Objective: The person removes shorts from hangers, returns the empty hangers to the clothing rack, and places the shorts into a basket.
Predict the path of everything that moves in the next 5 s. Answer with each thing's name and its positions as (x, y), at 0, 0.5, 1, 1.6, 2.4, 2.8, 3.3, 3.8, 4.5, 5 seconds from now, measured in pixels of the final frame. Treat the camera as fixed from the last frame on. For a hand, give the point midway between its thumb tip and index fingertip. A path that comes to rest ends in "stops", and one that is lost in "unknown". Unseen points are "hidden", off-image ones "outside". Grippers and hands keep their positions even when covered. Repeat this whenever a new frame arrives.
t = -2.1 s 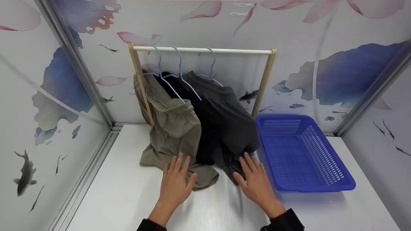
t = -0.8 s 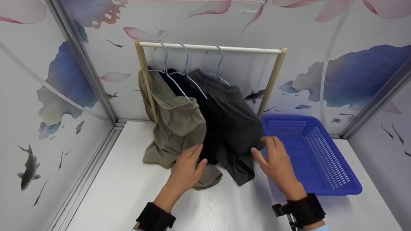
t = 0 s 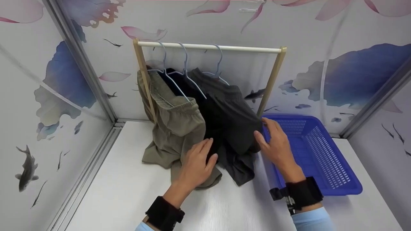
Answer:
dark gray shorts: (236, 121) (236, 121) (235, 121) (236, 121) (241, 118) (243, 118) (248, 120) (247, 127) (246, 139) (248, 148)
light blue wire hanger: (217, 75) (217, 75) (217, 76) (217, 76) (228, 73) (236, 74) (245, 74) (248, 88) (251, 108) (253, 121)
left hand: (218, 147) (223, 145) (227, 146) unknown
right hand: (262, 126) (257, 119) (249, 114) (251, 116) (263, 112) (270, 114) (279, 120) (277, 133) (276, 151) (277, 162)

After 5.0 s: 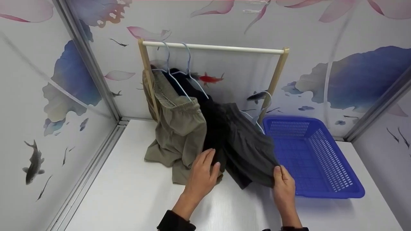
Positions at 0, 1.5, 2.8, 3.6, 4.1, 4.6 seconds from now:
dark gray shorts: (249, 148) (260, 169) (260, 178) (251, 180) (247, 184) (244, 188)
light blue wire hanger: (255, 121) (242, 139) (243, 148) (242, 144) (245, 149) (239, 160)
left hand: (220, 156) (233, 160) (221, 158) (213, 155) (215, 158) (217, 164)
right hand: (278, 163) (296, 161) (300, 155) (288, 144) (254, 147) (247, 163)

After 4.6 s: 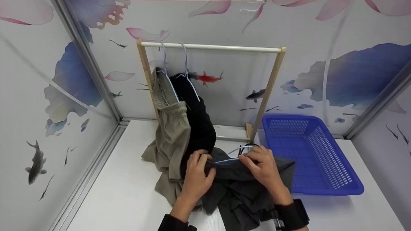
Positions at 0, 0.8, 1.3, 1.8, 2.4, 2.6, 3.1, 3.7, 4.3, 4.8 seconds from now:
dark gray shorts: (243, 186) (239, 183) (233, 183) (227, 183) (225, 185) (226, 187) stops
light blue wire hanger: (238, 158) (252, 156) (247, 155) (240, 156) (235, 162) (231, 166) (229, 170) (231, 169) (233, 170) (237, 166)
left hand: (216, 163) (203, 157) (196, 154) (186, 155) (191, 158) (201, 160) (192, 164) (186, 164) (186, 163) (187, 161)
right hand: (245, 161) (263, 158) (255, 156) (247, 156) (244, 164) (241, 168) (238, 171) (240, 171) (243, 172) (247, 166)

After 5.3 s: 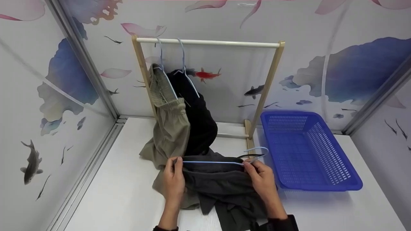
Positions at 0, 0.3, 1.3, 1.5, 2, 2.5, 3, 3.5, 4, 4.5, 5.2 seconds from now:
dark gray shorts: (223, 186) (223, 186) (224, 189) (224, 189) (225, 189) (231, 190) stops
light blue wire hanger: (236, 163) (236, 163) (235, 163) (235, 163) (234, 165) (232, 166) (231, 166) (229, 167) (227, 168) (223, 168) (212, 165)
left hand: (184, 159) (180, 157) (181, 159) (181, 160) (190, 158) (216, 163) (217, 165) (213, 165) (211, 165) (206, 166) (193, 163)
right hand: (247, 164) (246, 165) (246, 164) (246, 164) (244, 164) (243, 167) (244, 161) (252, 163) (251, 167) (255, 167) (263, 164)

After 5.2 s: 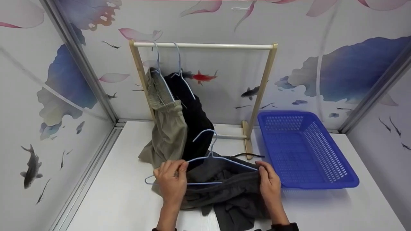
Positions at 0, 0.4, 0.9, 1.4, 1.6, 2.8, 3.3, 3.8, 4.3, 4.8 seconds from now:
light blue wire hanger: (210, 165) (207, 164) (205, 162) (198, 161) (199, 160) (221, 160) (227, 161) (240, 158) (247, 152) (264, 136)
left hand: (191, 163) (188, 162) (184, 161) (179, 161) (179, 160) (202, 160) (207, 159) (205, 158) (197, 152) (197, 151)
right hand: (261, 163) (264, 165) (268, 164) (272, 164) (270, 165) (263, 162) (267, 164) (278, 164) (286, 163) (290, 162)

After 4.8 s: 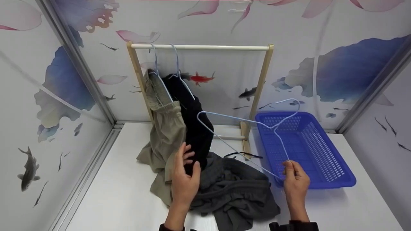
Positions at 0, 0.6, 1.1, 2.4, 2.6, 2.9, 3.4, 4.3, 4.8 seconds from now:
light blue wire hanger: (262, 137) (263, 128) (260, 113) (258, 85) (257, 85) (256, 83) (253, 87) (253, 88) (256, 89)
left hand: (194, 152) (202, 156) (213, 159) (232, 164) (232, 164) (232, 165) (233, 166) (226, 162) (223, 162)
right hand: (287, 162) (285, 160) (282, 145) (286, 116) (286, 115) (284, 113) (281, 116) (284, 139) (268, 155)

